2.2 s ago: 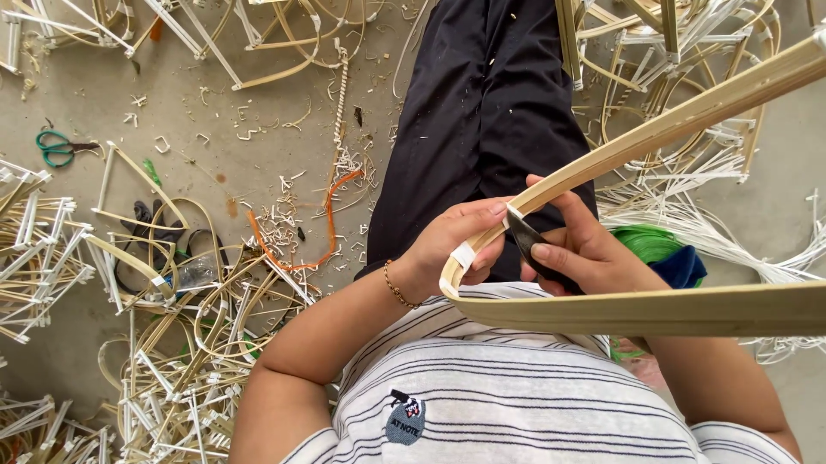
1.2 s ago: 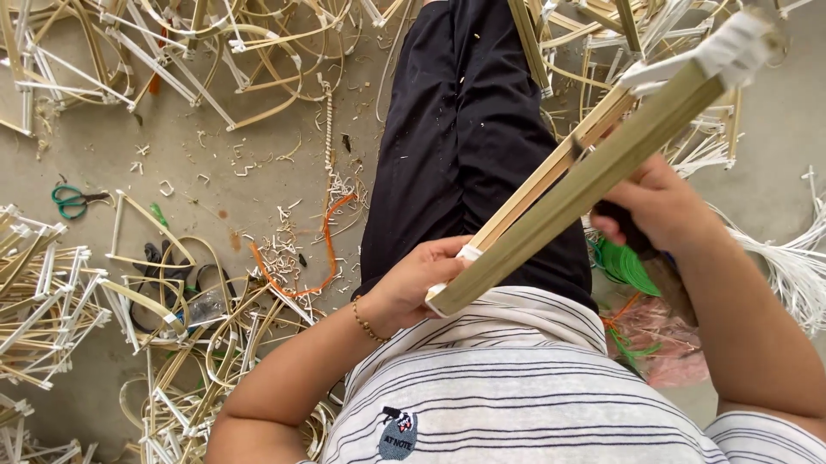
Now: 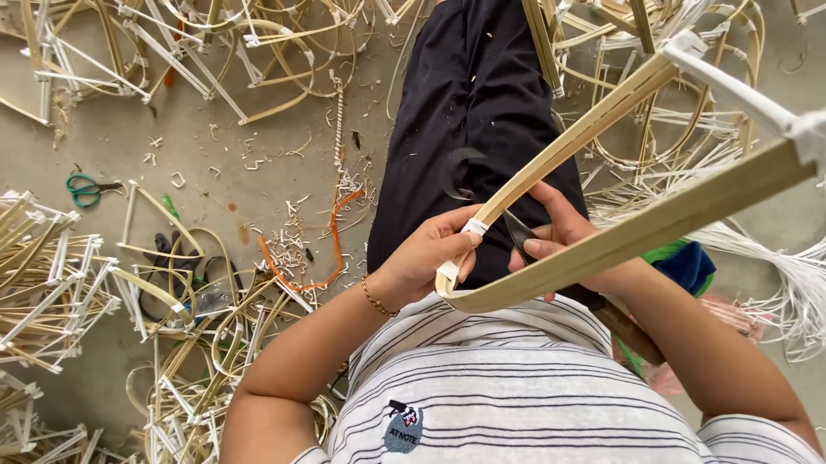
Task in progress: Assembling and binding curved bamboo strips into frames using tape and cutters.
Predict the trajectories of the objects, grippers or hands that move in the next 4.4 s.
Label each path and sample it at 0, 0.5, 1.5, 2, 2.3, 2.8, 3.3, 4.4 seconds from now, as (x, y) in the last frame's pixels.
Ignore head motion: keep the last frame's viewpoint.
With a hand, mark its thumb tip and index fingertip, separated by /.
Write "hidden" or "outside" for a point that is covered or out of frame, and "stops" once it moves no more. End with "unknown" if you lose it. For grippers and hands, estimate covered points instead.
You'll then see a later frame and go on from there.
U-shaped bamboo frame with white crossbar: (607, 193) (614, 208) (539, 200) (505, 243) (513, 251) (510, 257) (517, 266) (504, 263)
knife with wooden handle: (568, 286) (579, 292) (606, 309) (596, 316) (613, 306) (605, 312) (630, 303) (629, 301)
left hand: (478, 236)/(501, 212) (483, 236)/(505, 210) (479, 260)/(489, 249) (491, 233)/(501, 233) (483, 245)/(491, 246) (484, 248)/(492, 249) (481, 253)/(493, 250) (474, 250)/(486, 248)
right hand: (528, 244)/(522, 181) (520, 248)/(514, 193) (539, 232)/(533, 199) (521, 256)/(508, 255) (555, 237)/(546, 242) (539, 241)/(542, 194) (584, 220)/(574, 182) (583, 213)/(576, 177)

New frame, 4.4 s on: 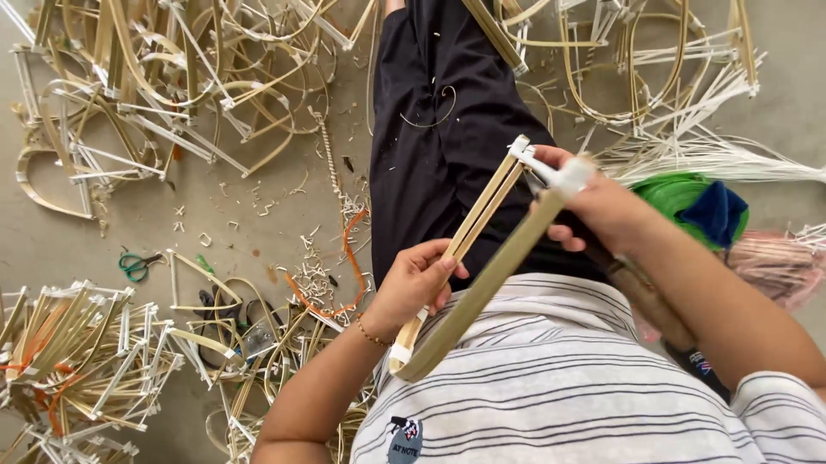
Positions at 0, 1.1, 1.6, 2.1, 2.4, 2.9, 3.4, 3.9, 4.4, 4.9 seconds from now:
U-shaped bamboo frame with white crossbar: (484, 258) (498, 240) (497, 252) (488, 265) (487, 255) (489, 253) (468, 220) (447, 202) (420, 135) (387, 106)
knife with wooden handle: (613, 264) (575, 301) (599, 272) (609, 264) (605, 271) (605, 267) (611, 266) (590, 276) (557, 273) (522, 237)
left hand: (450, 254)/(464, 248) (457, 243)/(473, 237) (457, 256)/(472, 249) (453, 260)/(470, 253) (454, 259)/(469, 250) (453, 258)/(470, 250) (461, 253)/(471, 254) (444, 241)/(458, 235) (409, 187)/(411, 176) (393, 125)/(387, 107)
right hand: (541, 190)/(529, 154) (497, 256)/(483, 217) (526, 205)/(518, 158) (540, 194)/(527, 154) (531, 205)/(521, 218) (537, 199)/(528, 212) (539, 194)/(533, 152) (532, 218)/(501, 211) (518, 238)/(496, 230) (484, 212)/(465, 172)

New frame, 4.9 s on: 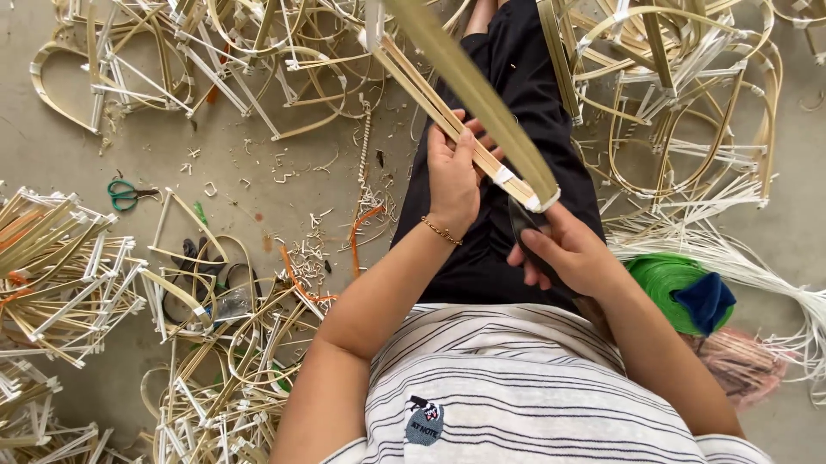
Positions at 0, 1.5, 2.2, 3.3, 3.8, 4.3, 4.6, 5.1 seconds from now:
U-shaped bamboo frame with white crossbar: (465, 110) (648, 195) (660, 219) (593, 214) (544, 148) (546, 148) (544, 176) (506, 79)
knife with wooden handle: (555, 271) (584, 294) (610, 285) (652, 267) (612, 195) (652, 189) (644, 200) (634, 216)
left hand: (464, 129)/(463, 111) (508, 231)/(528, 197) (508, 240)/(531, 214) (491, 252)/(511, 235) (484, 239)/(491, 230) (481, 233)/(483, 236) (477, 232)/(489, 230) (468, 171)/(469, 149)
right hand: (527, 235)/(517, 194) (535, 226)/(531, 193) (559, 219)/(552, 192) (625, 187)/(620, 191) (601, 199)/(634, 150) (576, 148)/(580, 141) (582, 142)/(580, 134) (613, 215)/(633, 201)

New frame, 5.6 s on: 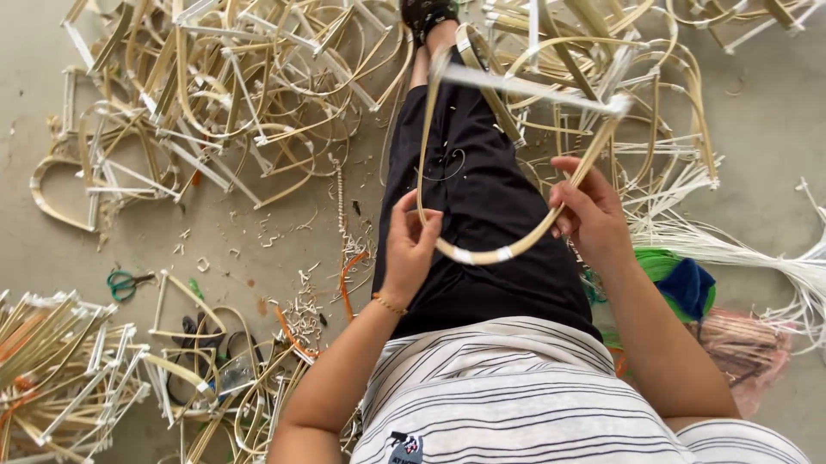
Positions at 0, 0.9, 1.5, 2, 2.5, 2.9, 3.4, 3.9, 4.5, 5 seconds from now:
U-shaped bamboo frame with white crossbar: (510, 168) (268, 102) hidden hidden hidden hidden hidden hidden hidden hidden
U-shaped bamboo frame with double white crossbar: (529, 71) (529, 71) (503, 48) (515, 217) (513, 185) (490, 227) (460, 240) (461, 231) (330, 141) hidden
left hand: (435, 217)/(417, 190) (257, 145)/(252, 149) (424, 231)/(385, 204) (509, 187)/(514, 145) (426, 206)/(425, 182) (408, 177)/(403, 154) (399, 168)/(408, 149) (307, 187)/(362, 141) (172, 168)/(213, 147) (269, 347)/(270, 352)
right hand: (568, 186)/(565, 160) (569, 197)/(566, 171) (491, 127)/(495, 122) (609, 205)/(607, 188) (588, 200)/(566, 170) (577, 231)/(548, 200) (542, 296)/(537, 232) (591, 278)/(553, 250) (561, 206)/(552, 183) (582, 182)/(565, 178)

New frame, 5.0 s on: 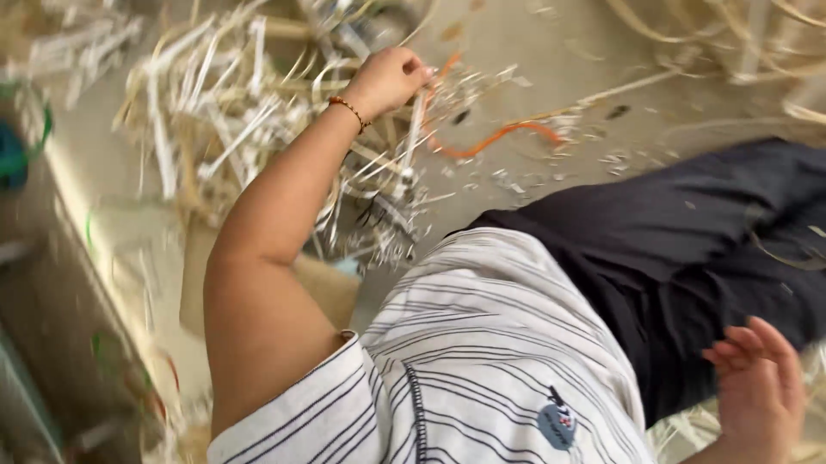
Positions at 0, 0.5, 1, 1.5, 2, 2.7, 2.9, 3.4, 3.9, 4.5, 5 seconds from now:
U-shaped multi-strip bamboo frame with white crossbars: outside outside outside outside outside outside outside outside outside outside (793, 303)
black smartphone: hidden hidden (260, 212) (256, 204) (265, 204) (251, 226) hidden hidden hidden hidden hidden
tangled bunch of bamboo frames: (239, 110) (294, 123) (354, 141) stops
left hand: (432, 74)/(420, 76) (303, 176)/(298, 176) (272, 239)/(238, 205) (274, 225)/(231, 204) (248, 174)/(247, 195) (325, 147)/(311, 140) (507, 137)/(504, 115) (667, 167)/(708, 99) (670, 178)/(718, 108) (810, 398)/(804, 391) (751, 144)/(698, 200)
right hand: (768, 358)/(756, 336) (732, 378)/(715, 373) (727, 400)/(717, 386) (714, 393)/(703, 379) (707, 390)/(699, 384) (767, 316)/(755, 302) outside (707, 298)/(722, 299) (746, 396)/(737, 394) (719, 387)/(748, 378) (760, 371)/(800, 364)

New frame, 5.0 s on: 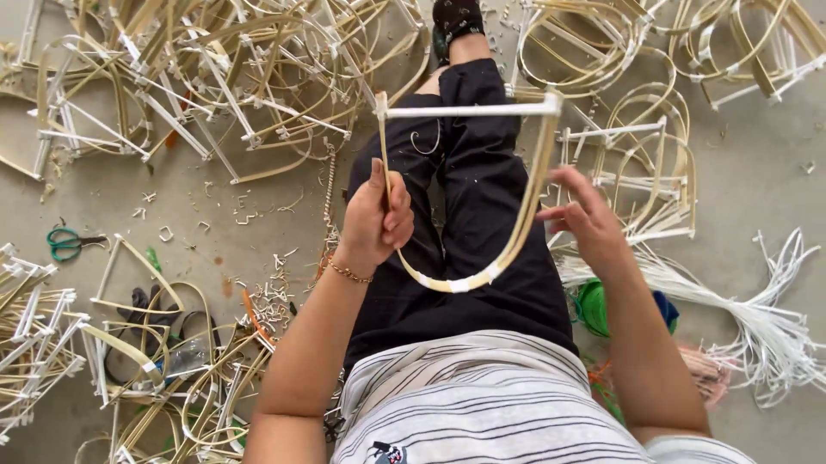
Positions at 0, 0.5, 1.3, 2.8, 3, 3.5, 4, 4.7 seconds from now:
U-shaped multi-strip bamboo frame with white crossbars: (465, 193) (478, 211) (560, 162) (531, 134) (483, 156) (487, 154) (463, 133) (534, 184)
dark blue cloth: (663, 309) (663, 309) (663, 309) (663, 309) (663, 309) (663, 309) (659, 302) (513, 171)
left hand: (366, 160)/(389, 201) (391, 175)/(389, 157) (434, 225)/(428, 182) (437, 190)/(417, 156) (420, 175)/(431, 155) (444, 194)/(446, 169) (461, 225)/(476, 217) (455, 251)/(465, 218)
right hand: (564, 198)/(575, 166) (550, 229)/(537, 202) (571, 202)/(565, 176) (618, 186)/(588, 203) (574, 244)/(547, 242) (553, 274)/(536, 261) (660, 304)/(703, 304) (497, 155)/(514, 154)

